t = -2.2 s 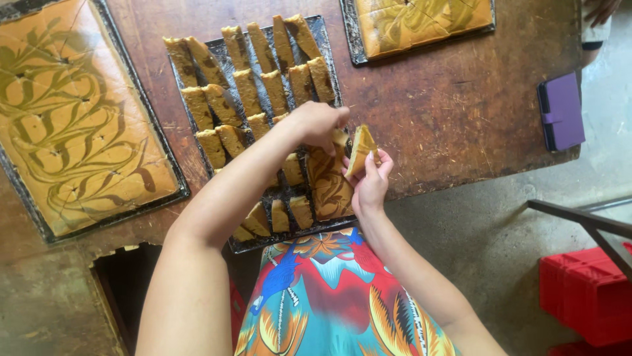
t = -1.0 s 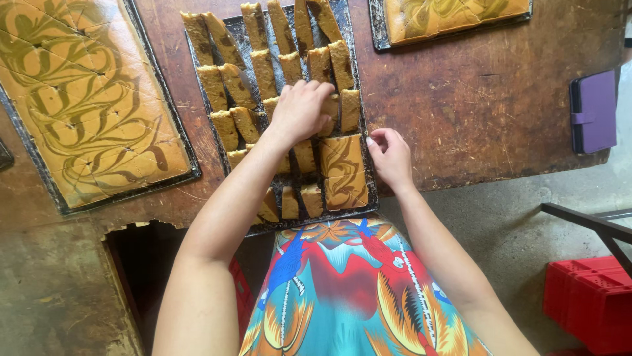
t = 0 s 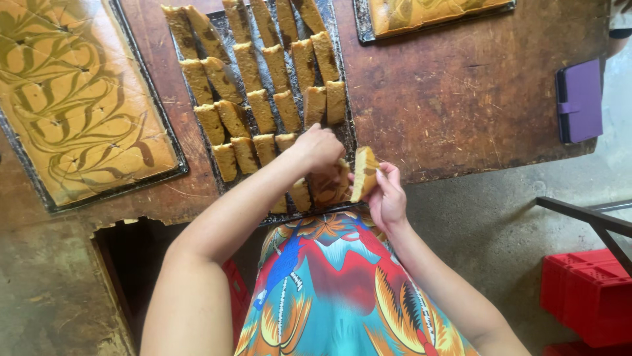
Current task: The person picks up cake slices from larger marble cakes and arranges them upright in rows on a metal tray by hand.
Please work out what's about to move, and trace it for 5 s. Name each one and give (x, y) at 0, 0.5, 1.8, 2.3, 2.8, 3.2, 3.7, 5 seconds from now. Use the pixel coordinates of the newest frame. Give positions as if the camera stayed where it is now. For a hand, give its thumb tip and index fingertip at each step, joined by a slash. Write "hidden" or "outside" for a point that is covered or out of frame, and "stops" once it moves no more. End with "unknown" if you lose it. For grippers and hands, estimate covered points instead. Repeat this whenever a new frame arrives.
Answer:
metal baking tray: (272, 109) (272, 109) (272, 109) (272, 109) (272, 109) (272, 109) (272, 109) (288, 111)
marble cake slice: (363, 173) (382, 153) (320, 138) stops
marble cake slice: (339, 168) (342, 145) (341, 133) stops
marble cake slice: hidden (337, 185) (347, 161) (380, 155) (334, 169) (315, 181) (325, 181) (325, 181)
marble cake slice: hidden (325, 196) hidden (338, 170) (340, 198) (333, 174) (347, 174) (347, 174)
left hand: (338, 180)/(335, 159) (358, 147)/(345, 122) (346, 217)/(340, 204) (348, 173)/(335, 154) (335, 196)/(332, 170) (311, 185)/(309, 173) (305, 202)/(295, 175) (272, 229)/(273, 231)
right hand: (383, 172)/(382, 165) (402, 145)/(402, 139) (349, 168)/(369, 153) (398, 153)/(386, 145) (355, 169)/(343, 167) (326, 193)/(332, 160) (357, 192)/(361, 167) (377, 211)/(370, 213)

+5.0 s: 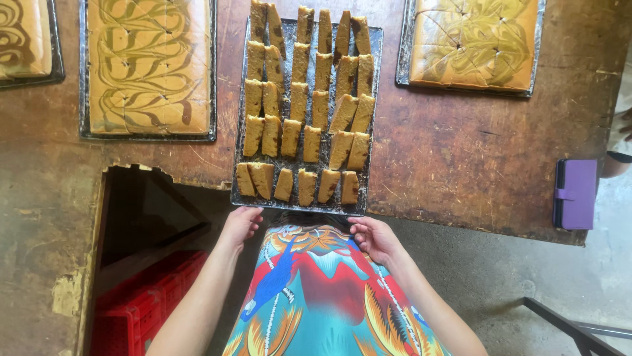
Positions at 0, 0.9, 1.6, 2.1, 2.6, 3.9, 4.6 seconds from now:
metal baking tray: (307, 117) outside outside stops
metal baking tray with marble cake: (472, 40) (472, 40) (472, 40) (472, 40) (472, 40) (472, 40) outside
left hand: (259, 209)/(259, 212) (262, 74)/(265, 83) outside outside (234, 92)/(240, 93) outside outside
right hand: (358, 219)/(351, 220) (372, 78)/(359, 83) outside outside (351, 17)/outside outside outside

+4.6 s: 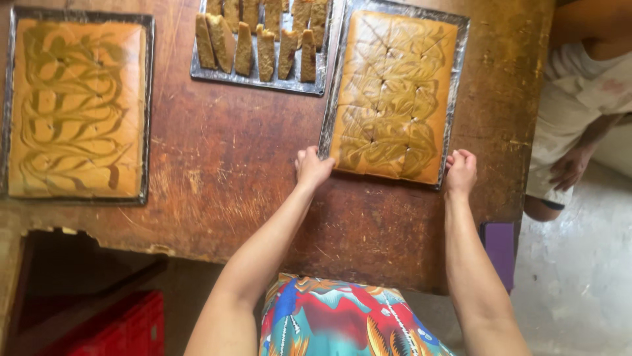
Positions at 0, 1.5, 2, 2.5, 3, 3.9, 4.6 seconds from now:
metal baking tray with marble cake: (393, 94) (358, 284) (355, 306) (330, 305) stops
marble cake slice: hidden (337, 235) (337, 235) (311, 224) (324, 231) (324, 218) (308, 226)
marble cake slice: hidden (322, 245) (322, 245) (313, 246) (304, 248) (305, 206) (297, 213)
marble cake slice: hidden hidden hidden hidden hidden (322, 263) (300, 254)
marble cake slice: hidden hidden hidden hidden hidden (307, 272) (295, 265)
left hand: (333, 158)/(315, 144) (275, 330)/(266, 312) (296, 315)/(288, 286) (303, 241)/(296, 228) (308, 246)/(293, 235) (314, 216)/(304, 193) (296, 263)/(294, 246)
right hand: (457, 152)/(457, 151) outside (378, 309)/(379, 299) (300, 234)/(310, 221) (318, 216)/(318, 209) (323, 215)/(326, 199) (300, 263)/(311, 250)

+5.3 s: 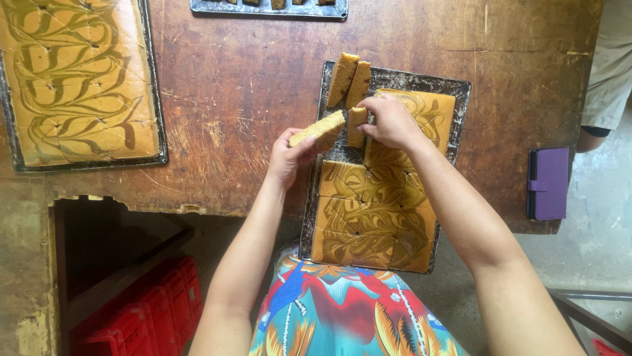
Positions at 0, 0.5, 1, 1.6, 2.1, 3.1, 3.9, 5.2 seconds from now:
marble cake slice: (357, 127) (306, 124) stops
marble cake slice: (318, 132) (327, 117) (305, 121) stops
marble cake slice: hidden (346, 172) (330, 158) (337, 153) (302, 175) stops
marble cake slice: hidden (329, 181) (329, 181) (324, 176) (320, 151) (269, 190) stops
marble cake slice: hidden hidden hidden hidden (335, 199) (309, 191) (327, 195) hidden
marble cake slice: hidden hidden hidden hidden (319, 210) hidden (292, 189) hidden
marble cake slice: hidden hidden hidden hidden hidden hidden (323, 233) (299, 193)
left hand: (314, 140)/(308, 133) (331, 132)/(317, 106) (313, 145)/(313, 126) (322, 190)/(317, 169) (325, 159)/(307, 141) (310, 203)/(295, 181) (299, 213)/(291, 189) (307, 216)/(309, 213)
right hand: (359, 130)/(360, 111) (362, 133)/(368, 126) (329, 168)/(336, 147) (346, 158)/(349, 133) (336, 161)/(333, 135) (314, 200)/(306, 173) (335, 197)/(325, 179) (297, 187)/(300, 177)

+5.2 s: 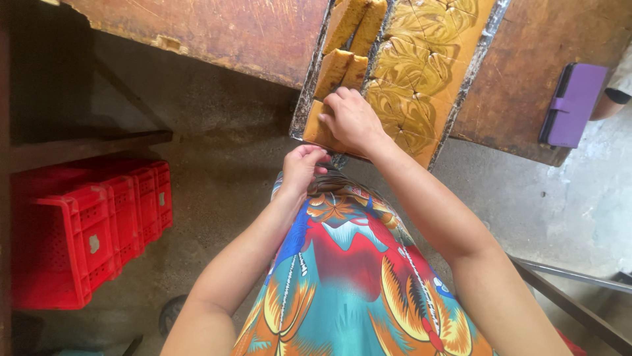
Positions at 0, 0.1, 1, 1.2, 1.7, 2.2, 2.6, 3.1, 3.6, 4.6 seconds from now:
marble cake slice: hidden hidden hidden hidden hidden (313, 128) (338, 108) stops
marble cake slice: (326, 121) (325, 120) (350, 118) (345, 124) (336, 131) (341, 146) stops
marble cake slice: (314, 133) (314, 133) (316, 131) (314, 125) (315, 130) (309, 141) (323, 145) stops
marble cake slice: hidden hidden hidden hidden hidden hidden hidden outside (451, 6) outside
left hand: (322, 151)/(323, 150) (326, 151)/(324, 150) (312, 128)/(324, 111) (315, 129)/(329, 108) (317, 121)/(335, 99) (314, 140)/(328, 107) (328, 128)/(332, 89) (338, 103)/(340, 68) (381, 55)/(388, 19) (431, 29)/(456, 6)
right hand: (323, 115)/(328, 105) (321, 120)/(329, 104) (359, 116)/(359, 106) (343, 122)/(350, 107) (335, 132)/(340, 113) (404, 103)/(371, 107) (418, 115)/(386, 119) (473, 105)/(459, 82) outside outside

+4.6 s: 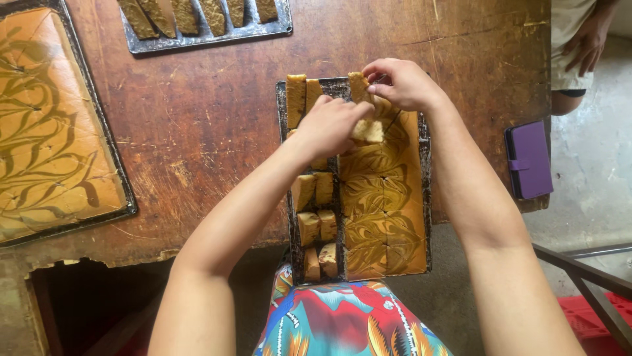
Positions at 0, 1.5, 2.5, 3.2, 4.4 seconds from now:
marble cake slice: (359, 89) (348, 98) stops
marble cake slice: (367, 130) (325, 96) stops
marble cake slice: hidden (366, 143) (351, 159) stops
marble cake slice: hidden hidden (339, 148) (320, 151) (320, 151)
marble cake slice: (371, 200) (371, 200) (344, 191) (360, 181) (345, 189)
marble cake slice: (357, 216) (357, 216) hidden (347, 199) (329, 170)
left hand: (353, 139)/(363, 114) (342, 127)/(336, 128) (330, 135)/(335, 125) (350, 207)/(337, 182) (331, 167)/(331, 136)
right hand: (369, 90)/(363, 73) (365, 142)/(357, 130) (339, 197)/(351, 178) (360, 182)/(357, 161) (358, 185)/(361, 170)

